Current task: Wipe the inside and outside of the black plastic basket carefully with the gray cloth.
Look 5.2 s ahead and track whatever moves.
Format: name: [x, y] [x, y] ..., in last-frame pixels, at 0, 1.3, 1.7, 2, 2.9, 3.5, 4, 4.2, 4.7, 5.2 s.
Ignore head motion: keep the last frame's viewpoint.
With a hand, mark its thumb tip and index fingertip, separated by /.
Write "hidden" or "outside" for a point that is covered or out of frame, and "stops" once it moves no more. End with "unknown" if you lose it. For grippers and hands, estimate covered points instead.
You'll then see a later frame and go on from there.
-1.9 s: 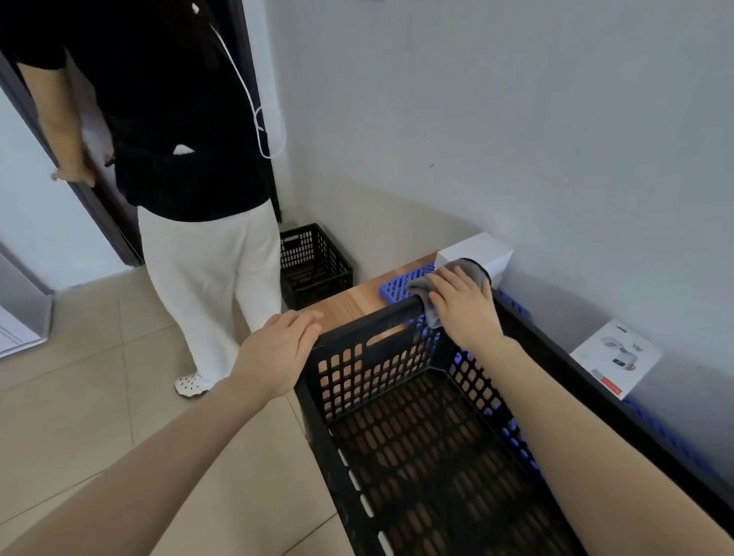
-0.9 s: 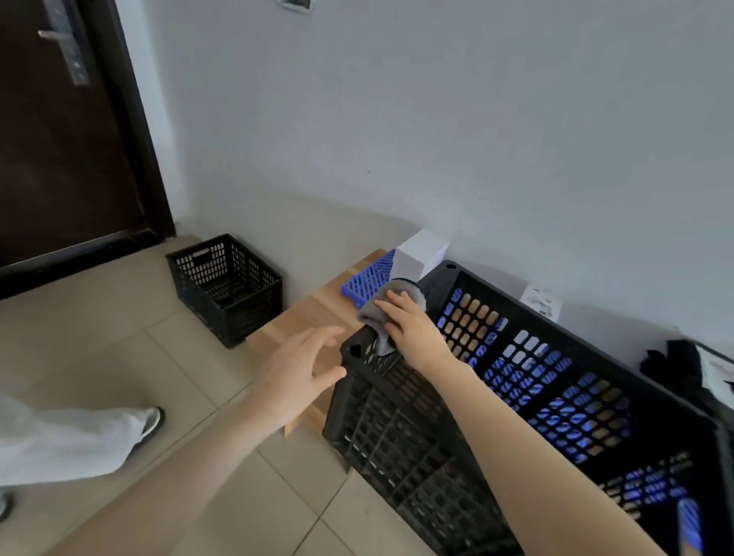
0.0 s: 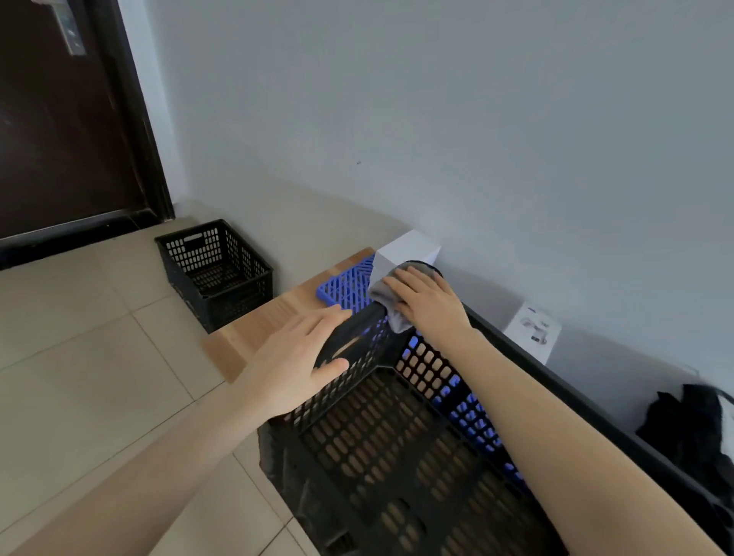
gray cloth: [399, 291] [425, 293] [502, 355] [559, 399] [501, 354] [662, 479] [497, 349] [444, 308] [460, 321] [618, 445]
left hand: [348, 356]/[348, 304] [357, 349]/[364, 302] [356, 352]/[363, 303] [354, 349]/[362, 301] [357, 356]/[364, 304] [355, 360]/[359, 302] [355, 357]/[360, 303] [355, 355]/[359, 303] [351, 358]/[361, 305] [357, 367]/[362, 307]
right hand: [395, 302]/[387, 277] [429, 294]/[436, 284] [511, 357]/[518, 342] [564, 398]/[574, 387] [508, 354]/[517, 339] [666, 477]/[671, 468] [498, 341]/[504, 340] [448, 301]/[453, 298] [468, 317]/[470, 305] [624, 445]/[627, 430]

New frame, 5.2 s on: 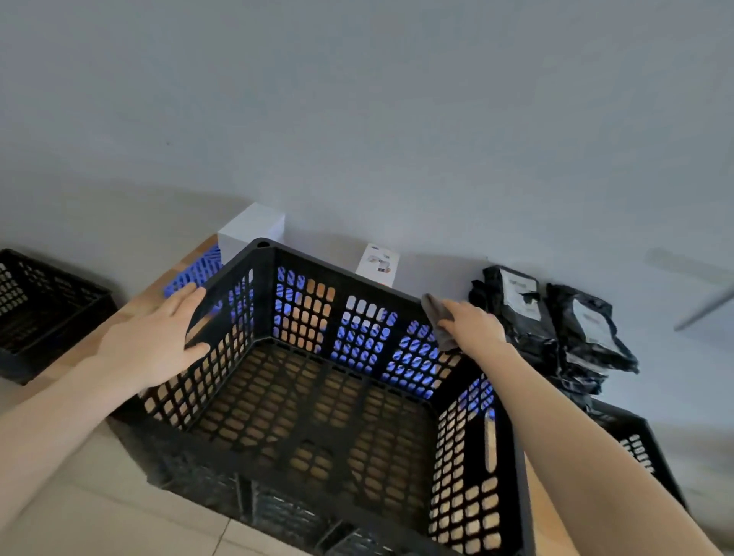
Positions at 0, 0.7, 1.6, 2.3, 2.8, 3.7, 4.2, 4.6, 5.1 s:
gray cloth: [438, 321] [487, 336] [546, 535] [515, 441] [511, 354] [526, 475] [511, 358] [513, 376] [526, 481]
left hand: [213, 340]/[201, 283] [419, 333]/[439, 294] [428, 355]/[458, 323] [423, 350]/[450, 310] [424, 344]/[449, 303] [418, 360]/[448, 304] [417, 358]/[447, 303] [419, 363]/[449, 304] [418, 366]/[447, 303]
right hand: [441, 319]/[442, 309] [500, 343]/[502, 332] [553, 526]/[560, 535] [515, 438]/[532, 449] [511, 356]/[525, 363] [523, 474]/[542, 489] [509, 361]/[524, 369] [514, 381]/[530, 383] [521, 476]/[545, 485]

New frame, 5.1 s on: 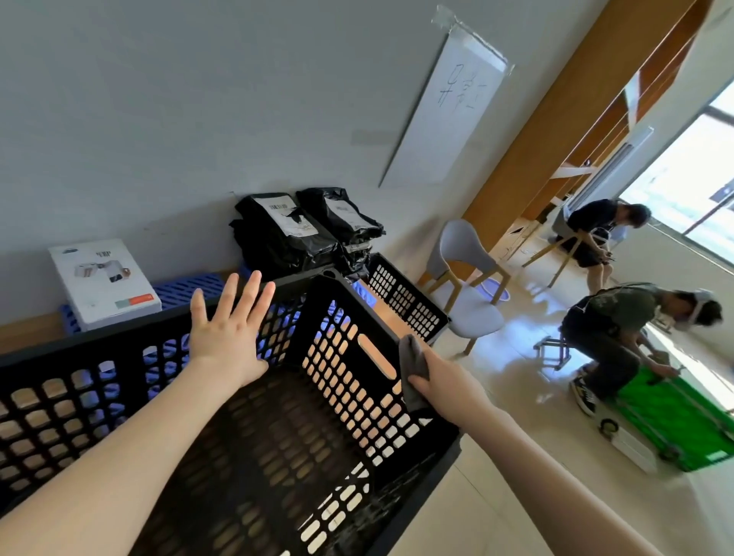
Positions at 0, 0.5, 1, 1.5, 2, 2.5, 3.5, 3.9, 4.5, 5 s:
gray cloth: [412, 370] [336, 282] [384, 336] [453, 387] [483, 389] [452, 515] outside outside outside outside
left hand: [273, 356]/[263, 277] [272, 355]/[263, 276] [277, 358]/[267, 276] [275, 350]/[269, 278] [179, 426]/[180, 349] outside outside outside outside outside
right hand: [410, 371]/[420, 362] [335, 284]/[349, 283] [386, 341]/[393, 321] [461, 395]/[464, 398] [487, 396]/[492, 398] [460, 509]/[443, 514] outside outside outside outside

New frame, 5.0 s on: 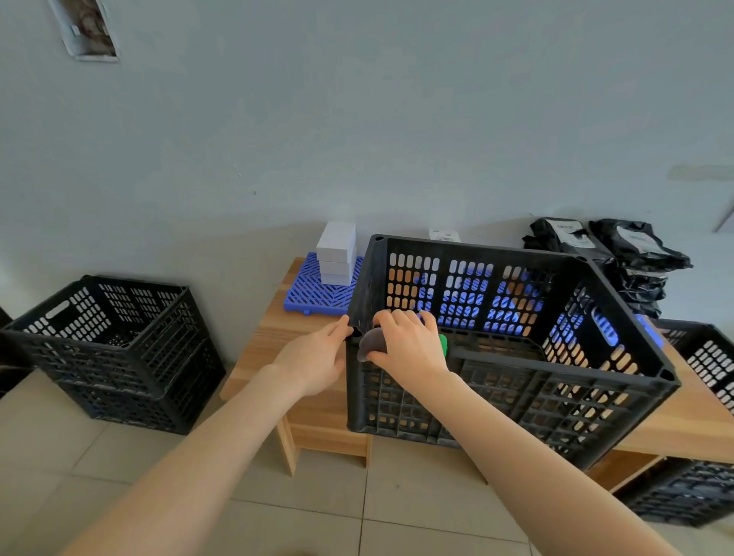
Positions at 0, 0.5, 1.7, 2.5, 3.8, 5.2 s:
gray cloth: [374, 344] [411, 352] [475, 360] [470, 361] [562, 375] [360, 345]
left hand: [343, 350]/[351, 309] [346, 359]/[352, 321] [365, 357]/[356, 329] [456, 379]/[452, 319] [536, 406]/[540, 340] [364, 365]/[350, 301]
right hand: [367, 348]/[376, 320] [410, 358]/[414, 335] [473, 365]/[473, 342] [471, 368]/[470, 342] [573, 383]/[568, 353] [364, 353]/[364, 313]

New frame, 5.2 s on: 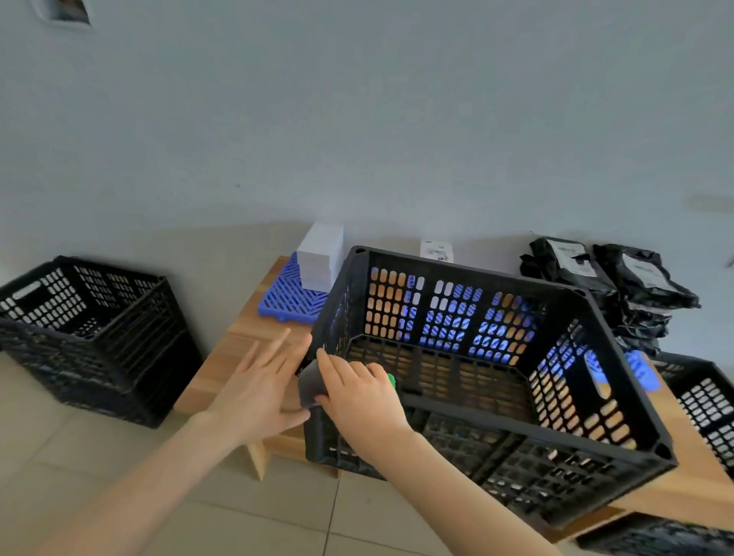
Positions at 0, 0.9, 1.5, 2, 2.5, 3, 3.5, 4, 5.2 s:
gray cloth: [313, 382] [609, 456] [526, 326] [423, 296] [372, 270] [355, 285] [361, 311] [357, 321] [361, 269]
left hand: [316, 405]/[308, 329] [398, 409]/[366, 354] [353, 327]/[345, 291] [364, 276]/[355, 252] [364, 259]/[358, 245] [365, 258]/[363, 246] [367, 260]/[363, 248] [368, 261]/[362, 248] [345, 249]/[355, 247]
right hand: [317, 392]/[322, 345] [614, 463]/[593, 416] [527, 303]/[521, 314] [427, 285]/[426, 279] [370, 272]/[376, 260] [356, 295]/[363, 279] [362, 311]/[367, 300] [358, 326]/[362, 312] [364, 271]/[369, 257]

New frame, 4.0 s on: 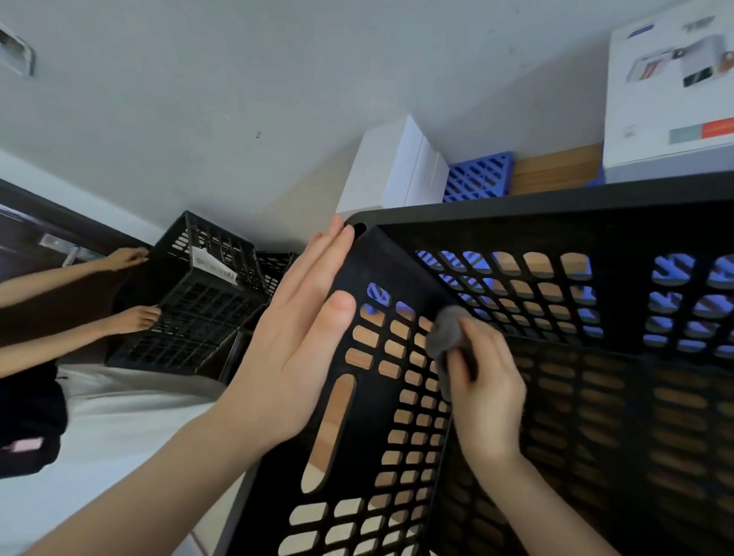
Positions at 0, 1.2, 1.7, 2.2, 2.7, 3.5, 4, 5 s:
gray cloth: [448, 342] [361, 290] [356, 302] [360, 318] [336, 402] outside [370, 382] [367, 432]
left hand: [342, 288]/[351, 227] [295, 261]/[336, 231] [290, 290]/[330, 242] [267, 273]/[306, 229] [306, 258]/[334, 232] [307, 249]/[314, 219] [300, 250]/[318, 222] [311, 243]/[328, 225]
right hand: [453, 351]/[458, 317] [373, 291]/[377, 245] [366, 312]/[368, 266] [357, 332]/[356, 281] [327, 427]/[317, 378] outside [387, 377]/[384, 328] [366, 479]/[372, 418]

